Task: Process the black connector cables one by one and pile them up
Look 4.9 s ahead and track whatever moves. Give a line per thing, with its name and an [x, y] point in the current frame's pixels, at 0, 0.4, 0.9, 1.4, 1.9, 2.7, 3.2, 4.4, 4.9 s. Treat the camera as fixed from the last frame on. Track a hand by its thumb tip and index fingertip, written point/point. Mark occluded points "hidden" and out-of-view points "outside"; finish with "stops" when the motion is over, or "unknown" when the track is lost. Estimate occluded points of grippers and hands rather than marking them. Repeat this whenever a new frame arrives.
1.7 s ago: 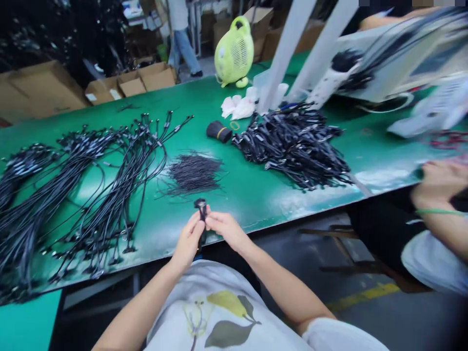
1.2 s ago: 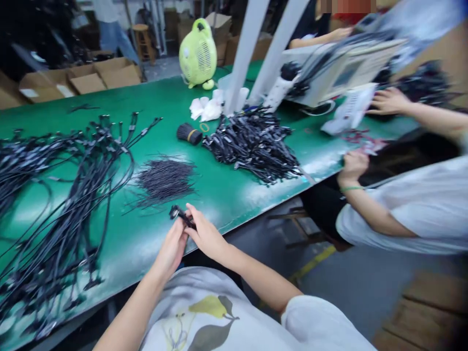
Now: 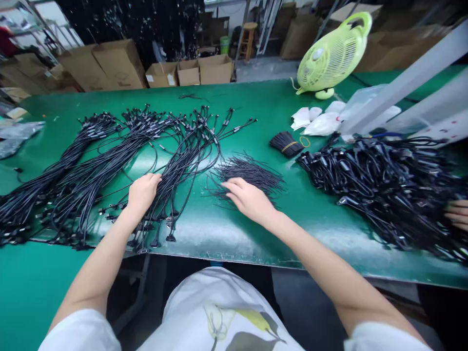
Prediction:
black connector cable: hidden [166, 167] [159, 146] [180, 121] [255, 240] [257, 244] [244, 207] [253, 249] [258, 250]
left hand: [161, 180]/[162, 177] [135, 187]/[137, 184] [142, 189]/[137, 173] [126, 183]/[136, 185] [251, 262]/[258, 260] [201, 257]/[202, 259] [200, 234]/[205, 228] [245, 244]/[241, 263] [264, 272]/[254, 282]
right hand: [227, 194]/[221, 187] [194, 169]/[191, 165] [181, 115]/[179, 113] [282, 107]/[287, 125] [275, 229]/[277, 231] [327, 238]/[312, 231] [316, 250]/[303, 240] [269, 231]/[260, 238] [282, 233]/[256, 242]

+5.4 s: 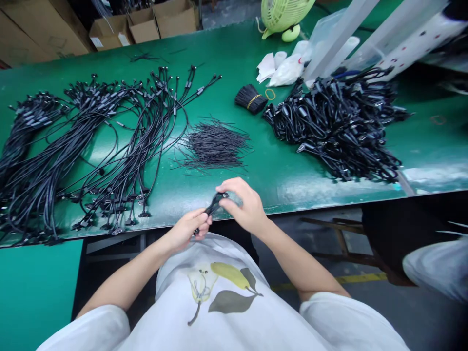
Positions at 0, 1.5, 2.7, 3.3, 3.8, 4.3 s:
black connector cable: [212, 208] [212, 227] [206, 186] [210, 191] [197, 189] [184, 187]
thin black twist tie: hidden hidden [237, 165] [205, 199] [195, 194] [185, 189]
left hand: [211, 214]/[210, 223] [209, 227]/[203, 233] [206, 190]/[208, 197] [203, 201]/[211, 191] [211, 200]/[206, 182] [177, 179]/[189, 176]
right hand: [215, 202]/[211, 200] [212, 230]/[218, 222] [251, 161]/[249, 163] [214, 210]/[205, 210] unknown

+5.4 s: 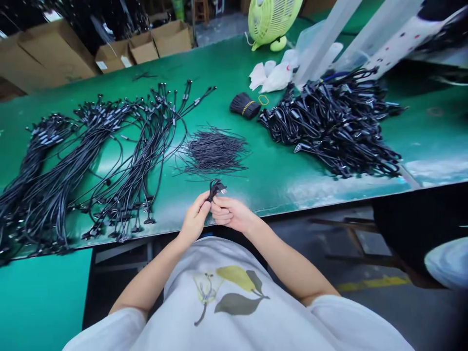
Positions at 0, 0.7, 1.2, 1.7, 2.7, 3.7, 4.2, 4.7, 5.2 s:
black connector cable: [213, 192] [216, 189] [237, 181] hidden hidden hidden hidden hidden hidden
black connector cable: hidden hidden hidden hidden [118, 176] [76, 175] [190, 202] [181, 182] [208, 194]
thin black twist tie: [211, 198] [216, 190] hidden hidden hidden hidden hidden hidden hidden
left hand: [211, 201]/[215, 196] [220, 180]/[222, 185] [247, 204]/[249, 193] [224, 218]/[229, 212] [101, 193]/[102, 184] [39, 229]/[57, 226] [176, 218]/[190, 215] [161, 191]/[172, 182] [204, 206]/[207, 214]
right hand: [210, 198]/[220, 212] [218, 203]/[221, 182] [253, 184]/[248, 174] unknown

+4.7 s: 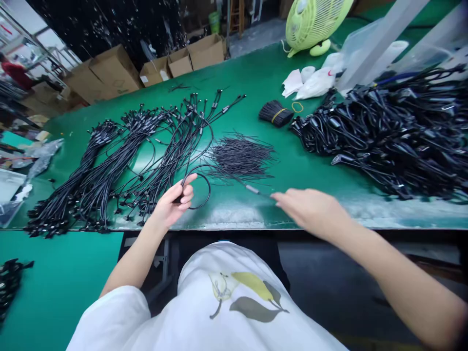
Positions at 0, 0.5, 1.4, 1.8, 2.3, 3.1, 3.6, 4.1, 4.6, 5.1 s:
black connector cable: [205, 182] [230, 196] [239, 217] [242, 216] [237, 234] [229, 200] [229, 197] [236, 196] [237, 202] [216, 199]
thin black twist tie: hidden hidden hidden hidden hidden hidden [262, 164] [231, 203] [228, 206] [216, 200]
left hand: [187, 188]/[197, 181] [225, 207]/[227, 215] [237, 223]/[245, 239] [240, 217]/[239, 229] [236, 239]/[230, 242] [227, 206]/[226, 215] [228, 204]/[228, 213] [233, 202]/[238, 199] [233, 211]/[233, 203] [219, 189]/[230, 191]
right hand: [278, 205]/[274, 203] [238, 196]/[238, 195] [254, 190]/[230, 196] [251, 187]/[248, 195] [242, 239]/[246, 240] [260, 164]/[257, 165] [267, 164]/[264, 165] [237, 210]/[235, 213] [229, 221]/[228, 217] [221, 199]/[221, 205]

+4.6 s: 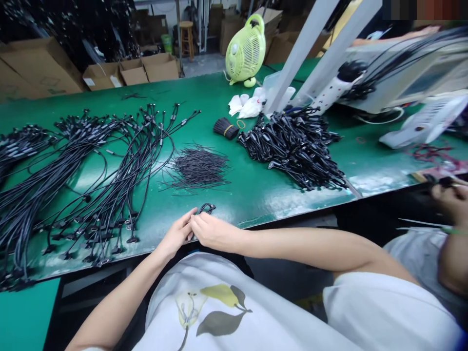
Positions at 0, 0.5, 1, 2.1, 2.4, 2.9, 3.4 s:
black connector cable: [203, 212] [182, 211] [187, 226] [210, 205] [265, 180] [318, 162] hidden
thin black twist tie: [195, 216] [182, 213] [188, 223] [209, 209] hidden hidden hidden
left hand: [200, 221]/[198, 213] [184, 201]/[195, 202] [183, 200]/[202, 215] [212, 214]/[212, 214] [204, 228]/[206, 218] [194, 228]/[198, 225] [91, 191]/[91, 188]
right hand: [197, 232]/[196, 228] [187, 211]/[187, 217] [193, 225]/[194, 227] [207, 212]/[202, 209] [264, 180]/[258, 182] [303, 165]/[323, 152] [277, 163]/[275, 155]

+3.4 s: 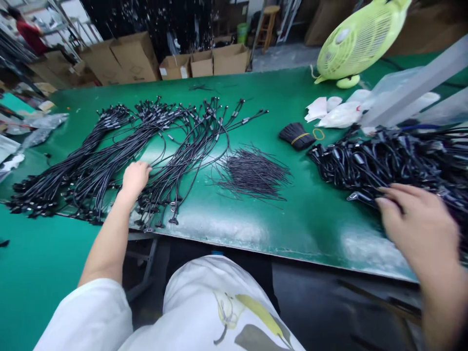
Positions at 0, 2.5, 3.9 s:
black connector cable: [155, 170] [203, 172] [248, 226]
left hand: [153, 168]/[153, 166] [140, 197]/[144, 209] [246, 233]/[249, 237]
right hand: [380, 198]/[376, 184] [302, 175]/[286, 169] [252, 234]/[253, 240]

